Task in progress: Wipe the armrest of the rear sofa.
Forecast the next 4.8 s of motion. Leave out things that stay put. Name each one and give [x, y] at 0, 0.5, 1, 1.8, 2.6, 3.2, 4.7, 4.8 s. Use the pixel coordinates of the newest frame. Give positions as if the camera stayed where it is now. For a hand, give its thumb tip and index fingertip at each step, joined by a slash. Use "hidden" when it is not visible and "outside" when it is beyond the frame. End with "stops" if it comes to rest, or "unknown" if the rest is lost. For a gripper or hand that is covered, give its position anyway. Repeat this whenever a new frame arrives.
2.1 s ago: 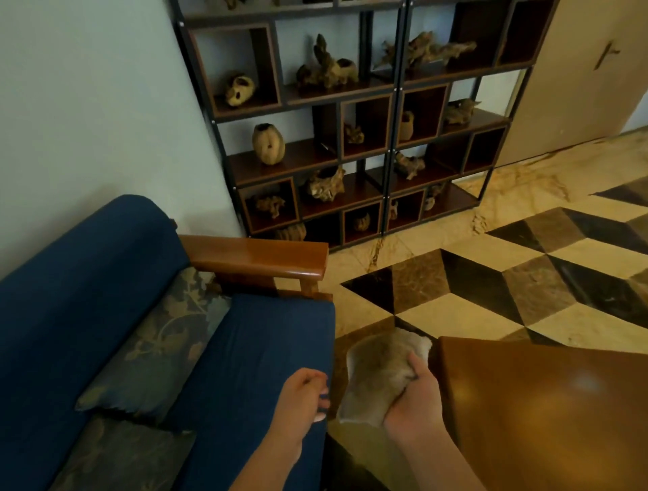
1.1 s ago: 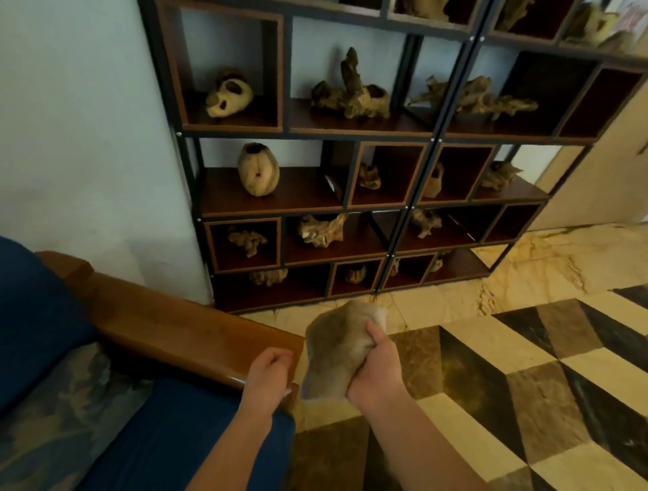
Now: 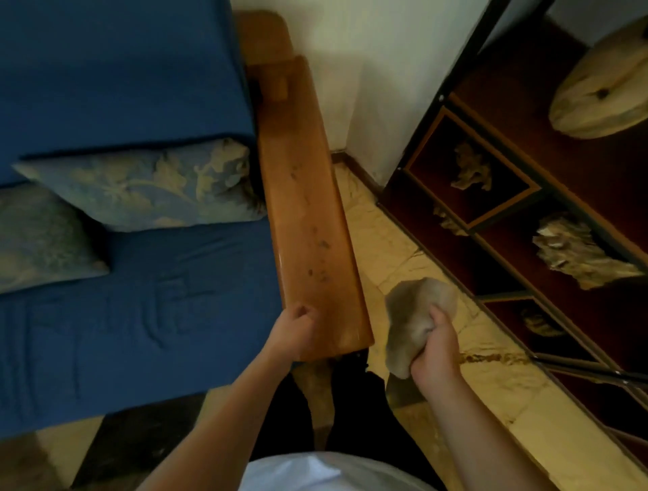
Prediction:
gray-beige towel: [413, 322] [357, 306] [329, 280] [309, 188] [294, 114] [319, 235] [298, 115] [296, 114]
left hand: [313, 311]/[322, 314] [283, 293]/[290, 292] [288, 243]/[278, 239] [265, 215]/[263, 219] [286, 224]/[272, 173] [267, 258]/[265, 258] [292, 196]/[274, 161] [291, 195]/[272, 161]
right hand: [427, 302]/[416, 314] [339, 312]/[352, 299] [300, 277]/[330, 269] [279, 193]/[301, 176] [272, 133]/[276, 112] [303, 273]/[300, 243] [283, 137]/[280, 114] [281, 135]/[279, 114]

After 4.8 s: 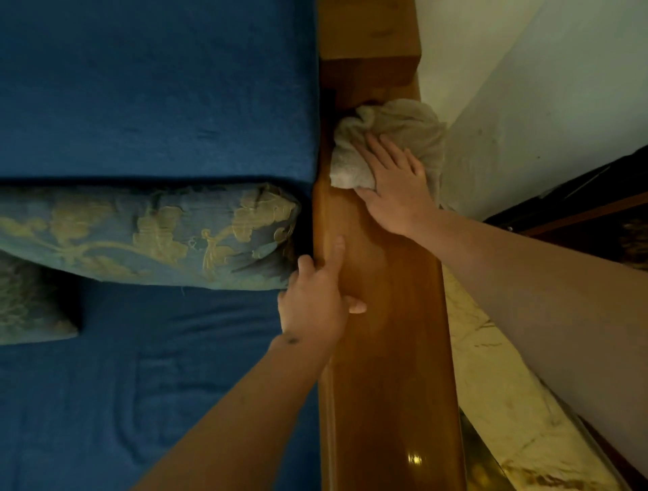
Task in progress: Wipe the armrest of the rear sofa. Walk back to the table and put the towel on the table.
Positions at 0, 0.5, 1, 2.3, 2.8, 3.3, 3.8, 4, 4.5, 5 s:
gray-beige towel: [391, 147] [401, 358] outside hidden hidden hidden hidden hidden hidden hidden
left hand: [362, 298]/[336, 231] outside/[342, 475] outside unknown
right hand: [356, 181]/[359, 141] [377, 421]/[368, 366] outside unknown

